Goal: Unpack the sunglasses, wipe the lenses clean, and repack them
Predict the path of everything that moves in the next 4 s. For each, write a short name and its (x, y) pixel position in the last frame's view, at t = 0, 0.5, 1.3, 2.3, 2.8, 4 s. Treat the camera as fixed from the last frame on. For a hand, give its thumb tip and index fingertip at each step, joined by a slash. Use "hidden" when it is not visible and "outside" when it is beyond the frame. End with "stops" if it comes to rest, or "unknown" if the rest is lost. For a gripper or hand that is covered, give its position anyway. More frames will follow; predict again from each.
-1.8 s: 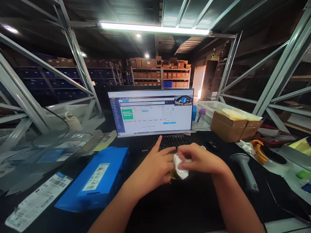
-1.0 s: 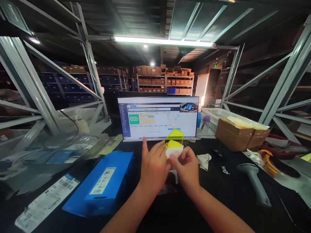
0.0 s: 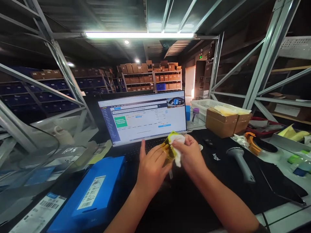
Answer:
yellow sunglasses lens: (170, 144) (154, 138) (162, 165) (159, 142) (162, 143) (170, 166)
white cleaning wipe: (177, 146) (169, 148) (170, 167) (177, 144) (165, 159) (182, 156)
left hand: (171, 157)/(172, 153) (159, 151)/(158, 149) (156, 166)/(168, 148) (149, 149)/(150, 141) (153, 151)/(150, 143) (158, 160)/(163, 148)
right hand: (173, 143)/(188, 147) (168, 145)/(180, 147) (172, 167)/(175, 163) (174, 138)/(182, 140) (161, 150)/(175, 155) (178, 165)/(193, 154)

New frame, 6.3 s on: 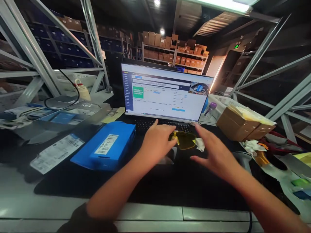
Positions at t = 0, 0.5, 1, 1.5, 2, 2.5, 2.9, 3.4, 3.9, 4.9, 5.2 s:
yellow sunglasses lens: (184, 140) (197, 136) (203, 138) (177, 164) (177, 177) (178, 182) (170, 183) (164, 161) (162, 162) (166, 167) (164, 139)
white translucent lens sleeve: (172, 152) (172, 152) (176, 154) (166, 149) (171, 156) (159, 154) (148, 159) (160, 157) (157, 160) (165, 167) (152, 145)
left hand: (173, 136)/(176, 127) (182, 144)/(181, 122) (184, 147)/(181, 142) (155, 145)/(157, 145) (161, 167)/(166, 163) (162, 172)/(164, 176) (162, 175)/(166, 176) (158, 184)/(161, 176) (163, 182)/(165, 181) (155, 183)/(168, 153) (155, 153)/(155, 144)
right hand: (196, 149)/(199, 125) (201, 150)/(209, 133) (202, 150)/(209, 139) (196, 195)/(193, 159) (188, 200)/(195, 173) (183, 193)/(192, 173) (175, 188)/(178, 170) (173, 178)/(180, 153) (166, 188)/(172, 163) (173, 178)/(171, 151) (174, 152)/(177, 135)

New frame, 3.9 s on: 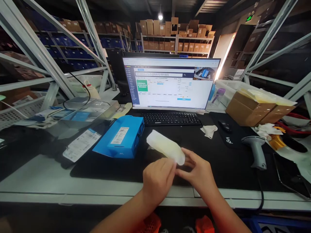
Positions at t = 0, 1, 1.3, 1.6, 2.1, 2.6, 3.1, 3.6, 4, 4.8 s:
yellow sunglasses lens: (170, 148) (174, 151) (171, 127) (161, 124) (164, 128) (165, 130) (155, 143) (164, 145) stops
white translucent lens sleeve: (166, 146) (174, 151) (159, 133) (153, 143) (155, 148) (156, 146) (150, 151) (152, 153) (153, 148) (156, 145)
left hand: (173, 165)/(174, 164) (165, 165)/(175, 138) (163, 140)/(162, 132) (159, 135)/(164, 138) (161, 142)/(167, 147) (161, 143)/(169, 156) (156, 147)/(165, 144) (159, 153)/(163, 146) (159, 149)/(158, 143) (157, 151)/(156, 141)
right hand: (176, 170)/(180, 149) (181, 162)/(178, 137) (181, 137)/(183, 121) (174, 129)/(175, 121) (171, 127)/(168, 130) (173, 135)/(166, 132) (172, 133)/(167, 136) (172, 141)/(167, 142) (170, 151)/(171, 159) (174, 145)/(173, 147)

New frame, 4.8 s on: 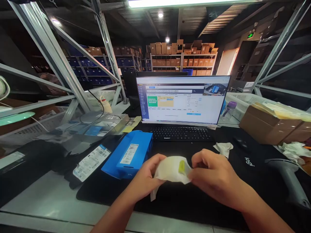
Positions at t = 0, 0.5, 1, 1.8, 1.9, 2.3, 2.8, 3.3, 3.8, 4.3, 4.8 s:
yellow sunglasses lens: (177, 168) (172, 163) (173, 166) (168, 161) (169, 163) (177, 164) (176, 165) (178, 163) (168, 167) (171, 170) (173, 167)
white translucent lens sleeve: (170, 170) (168, 164) (172, 166) (170, 160) (171, 162) (179, 163) (177, 166) (182, 165) (168, 167) (171, 170) (173, 167)
left hand: (171, 177)/(169, 163) (162, 170)/(161, 158) (163, 169)/(163, 157) (158, 164)/(158, 155) (159, 165)/(160, 155) (172, 174)/(169, 156) (164, 168)/(173, 156) (173, 182)/(169, 155) (166, 193)/(165, 176) (170, 192)/(167, 169) (172, 190)/(167, 164)
right hand: (192, 173)/(190, 175) (185, 176)/(184, 170) (189, 178)/(188, 180) (187, 168)/(191, 145) (182, 162)/(186, 140) (190, 146)/(191, 160) (188, 162)/(184, 145) (184, 164)/(178, 155) (176, 171)/(169, 162) (176, 187)/(173, 162) (183, 190)/(178, 160)

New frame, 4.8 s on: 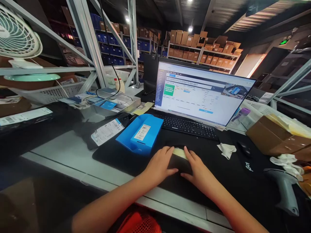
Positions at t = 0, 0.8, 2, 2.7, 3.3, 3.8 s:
black glasses case: (179, 165) (179, 165) (184, 167) (178, 166) (178, 166) (184, 173)
left hand: (175, 171)/(174, 149) (173, 176)/(173, 152) (179, 174)/(181, 141) (156, 165)/(158, 163) (155, 160)/(153, 170) (196, 167)/(196, 173)
right hand: (184, 174)/(185, 148) (177, 172)/(175, 140) (191, 182)/(187, 158) (186, 176)/(183, 152) (186, 175)/(181, 152) (179, 166)/(173, 157)

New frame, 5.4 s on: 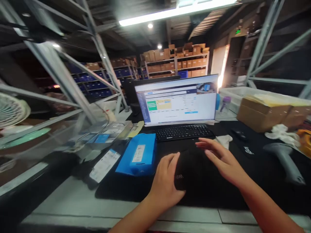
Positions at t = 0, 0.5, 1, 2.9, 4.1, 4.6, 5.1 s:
black glasses case: (194, 172) (205, 149) (201, 152) (196, 176) hidden hidden hidden
blue sunglasses box: (138, 155) (138, 155) (143, 155) (186, 147) (183, 175) (184, 188) (184, 181)
left hand: (177, 184)/(181, 154) (122, 176)/(114, 172) (126, 170)/(123, 159) (155, 142)/(156, 134) (156, 163)/(154, 156) unknown
right hand: (204, 153)/(197, 141) (214, 155)/(216, 138) (210, 150)/(209, 138) (199, 186)/(216, 160) (219, 181)/(226, 166) (220, 198)/(208, 169) (217, 191)/(209, 167)

